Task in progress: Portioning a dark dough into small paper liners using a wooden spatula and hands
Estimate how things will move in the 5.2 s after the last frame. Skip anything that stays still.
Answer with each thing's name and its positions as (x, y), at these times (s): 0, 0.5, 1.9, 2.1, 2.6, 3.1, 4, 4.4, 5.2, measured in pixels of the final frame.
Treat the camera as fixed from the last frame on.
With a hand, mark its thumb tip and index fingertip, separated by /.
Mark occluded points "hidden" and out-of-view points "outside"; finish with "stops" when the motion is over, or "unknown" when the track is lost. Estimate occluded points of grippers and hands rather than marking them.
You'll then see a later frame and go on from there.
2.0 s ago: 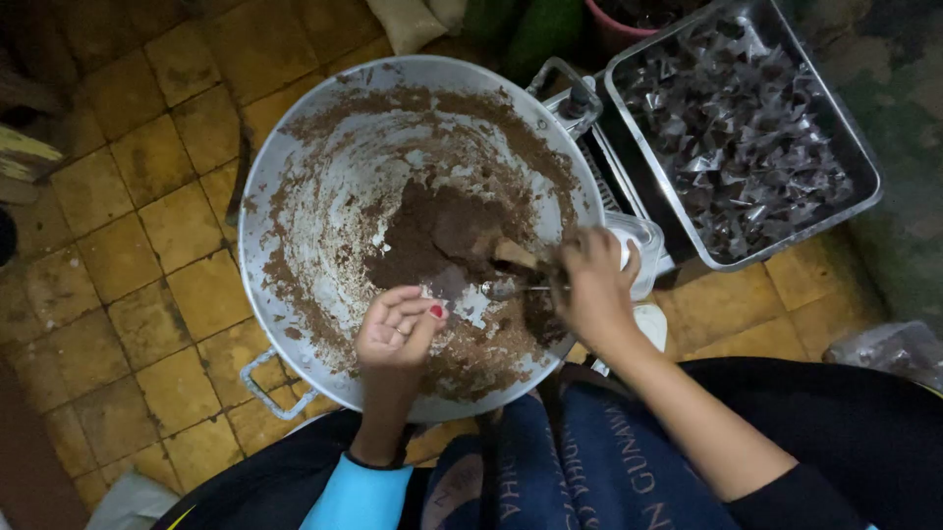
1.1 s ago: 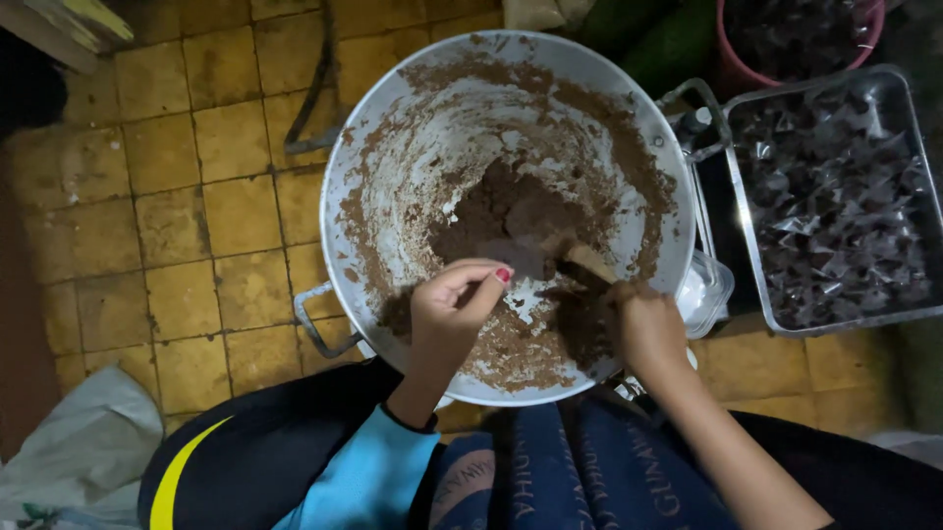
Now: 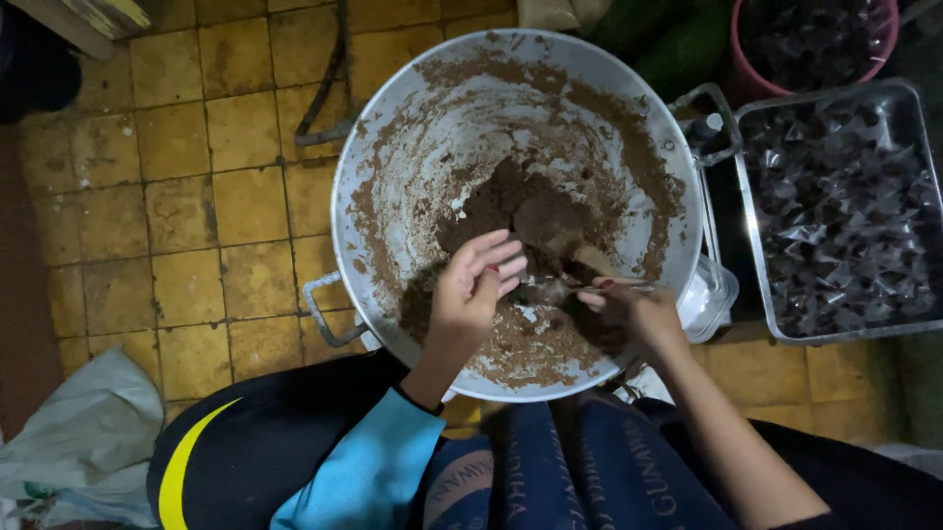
small metal spoon: (575, 286) (566, 284) (570, 293) (562, 299) (574, 290) (589, 281) (615, 273) stops
clear plastic wrapper: (519, 271) (523, 262) (529, 260) (529, 262) (531, 259) (529, 258) (562, 295) (565, 301) (576, 313)
small portion of dark dough: (530, 290) (523, 261) (526, 271) (525, 269) (531, 270) (528, 261) (556, 299) (560, 305) (570, 316)
left hand: (496, 274)/(509, 233) (504, 270)/(519, 233) (514, 282)/(535, 237) (514, 282)/(536, 240) (520, 286)/(540, 243) (516, 288)/(531, 239) (540, 309)/(569, 275) (541, 313)/(575, 280) (561, 353)/(586, 272)
right hand: (604, 285)/(590, 280) (599, 327)/(588, 309) (621, 354)/(605, 333) (603, 358)/(593, 342) (620, 348)/(608, 329) (606, 294)/(601, 288) (595, 309)/(582, 309) (595, 315)/(582, 312) (590, 315)/(592, 307)

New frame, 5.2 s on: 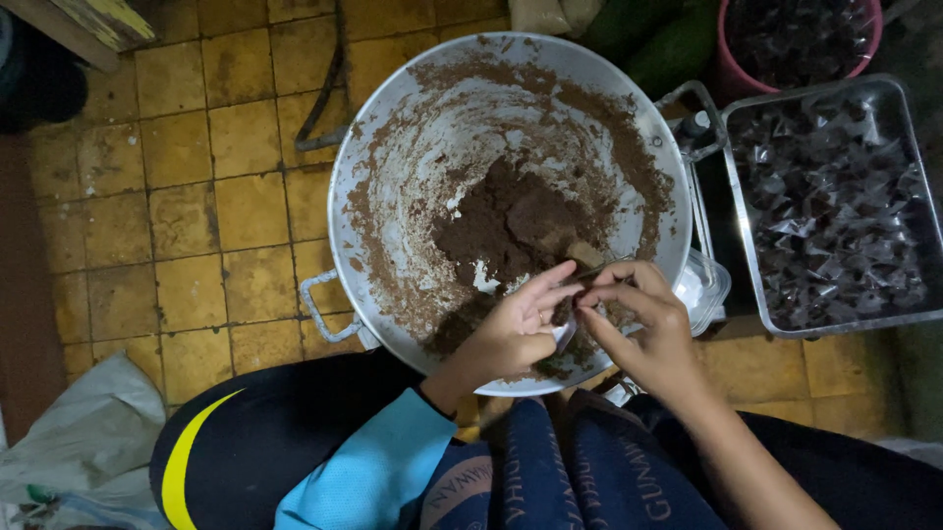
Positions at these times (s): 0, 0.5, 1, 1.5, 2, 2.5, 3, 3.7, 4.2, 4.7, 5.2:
left hand: (554, 348)/(578, 268) (537, 348)/(555, 247) (524, 331)/(542, 221) (520, 321)/(535, 223) (552, 295)/(570, 281) (578, 333)/(587, 278) (572, 336)/(578, 263) (572, 312)/(573, 258) (562, 299)/(565, 253) (558, 295)/(545, 252) (560, 298)/(546, 256)
right hand: (582, 310)/(584, 302) (573, 316)/(569, 312) (581, 315)/(574, 317) (584, 318)/(584, 318) (587, 310)/(586, 304) (581, 312)/(585, 302) (581, 317)/(605, 277) (577, 319)/(600, 279) (575, 314)/(582, 289) (569, 311)/(576, 293) (583, 324)/(590, 293)

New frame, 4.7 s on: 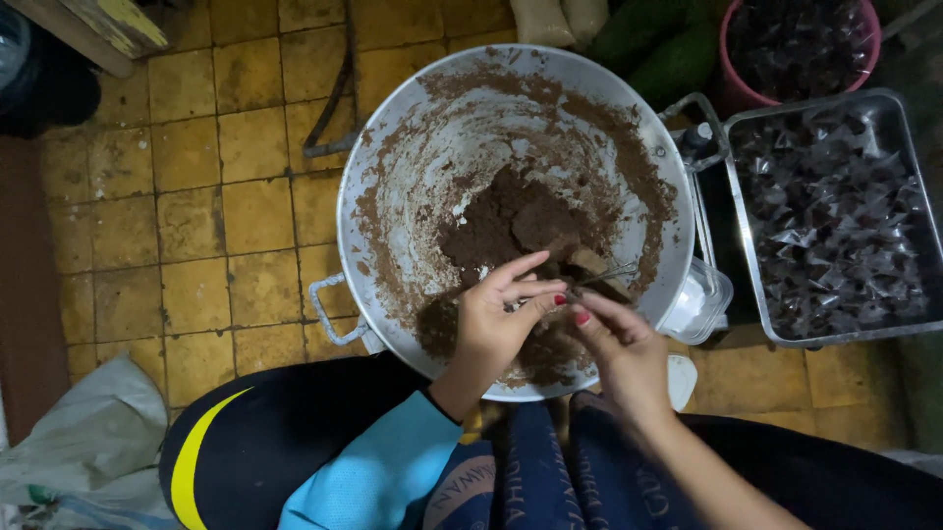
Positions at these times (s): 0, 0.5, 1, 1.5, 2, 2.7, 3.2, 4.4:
left hand: (561, 296)/(549, 254) (563, 299)/(550, 258) (573, 309)/(565, 270) (572, 308)/(578, 284) (572, 315)/(579, 284) (567, 313)/(569, 279) (566, 315)/(556, 250) (540, 296)/(540, 248)
right hand: (572, 313)/(579, 296) (586, 326)/(593, 295) (596, 319)/(597, 307) (609, 317)/(600, 313) (592, 322)/(594, 314) (589, 333)/(587, 304) (593, 322)/(598, 292) (583, 316)/(591, 284)

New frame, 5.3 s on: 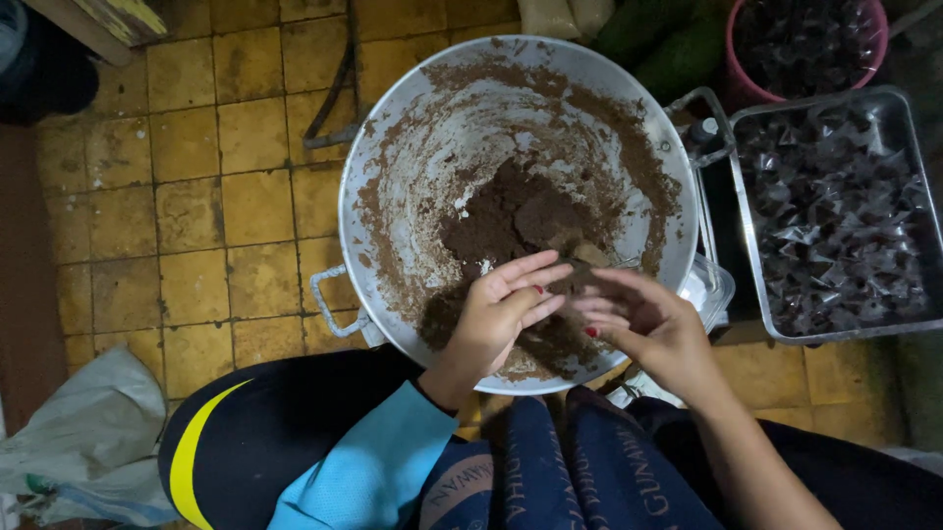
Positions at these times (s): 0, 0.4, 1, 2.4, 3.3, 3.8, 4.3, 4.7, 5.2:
clear plastic wrapper: (569, 299) (569, 311) (577, 307) (584, 309) (583, 327) (582, 323) stops
small portion of dark dough: hidden hidden (580, 307) (585, 309) (583, 327) (581, 323) (581, 319) (583, 318) hidden
left hand: (542, 292)/(555, 253) (555, 308)/(584, 274) (558, 305)/(584, 270) (569, 333)/(566, 248) (571, 323)/(575, 297) (568, 327)/(579, 295) (570, 316)/(574, 297) (572, 311)/(574, 299) (584, 319)/(589, 309)
right hand: (593, 337)/(591, 272) (588, 314)/(589, 305) (592, 306)/(594, 298) (599, 300)/(602, 291) (591, 317)/(595, 315) stops

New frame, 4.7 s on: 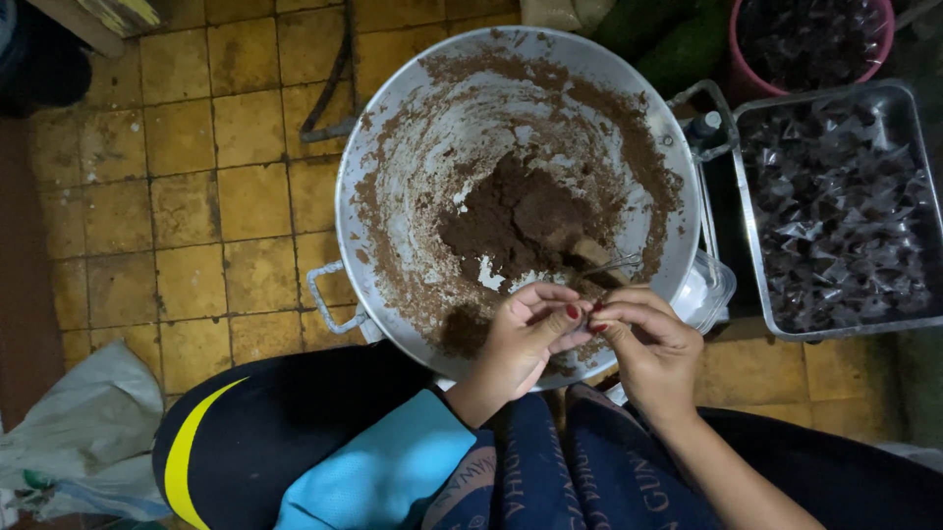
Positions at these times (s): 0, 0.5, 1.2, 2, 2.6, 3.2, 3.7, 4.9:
left hand: (574, 308)/(575, 295) (585, 317)/(591, 306) (590, 317)/(590, 310) (583, 317)/(587, 300) (580, 326)/(579, 298) (576, 315)/(575, 310) (577, 316)/(573, 299) (588, 320)/(588, 300)
right hand: (592, 317)/(595, 314) (596, 317)/(600, 315) (592, 321)/(596, 319) (606, 311)/(613, 309) (611, 313)/(614, 309) (606, 312)/(616, 307) (606, 313)/(611, 312) (599, 329)/(602, 334)

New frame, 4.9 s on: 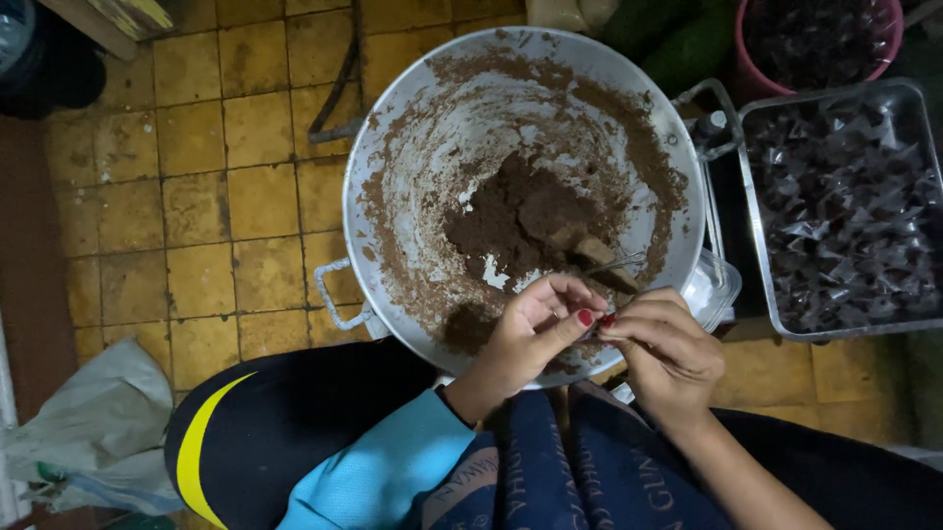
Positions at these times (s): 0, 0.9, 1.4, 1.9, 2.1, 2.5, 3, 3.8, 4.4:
left hand: (590, 316)/(590, 297) (591, 324)/(595, 313) (590, 331)/(592, 318) (588, 320)/(581, 309) (591, 329)/(582, 322) (579, 344)/(574, 334) (568, 341)/(566, 321) (585, 331)/(582, 319) (591, 315)/(584, 296)
right hand: (601, 325)/(604, 330) (603, 325)/(607, 328) (601, 327)/(607, 328) (598, 317)/(609, 291) (596, 315)/(607, 295) (600, 336)/(606, 314) (589, 340)/(592, 321) (585, 327)/(588, 324) (598, 319)/(604, 306)

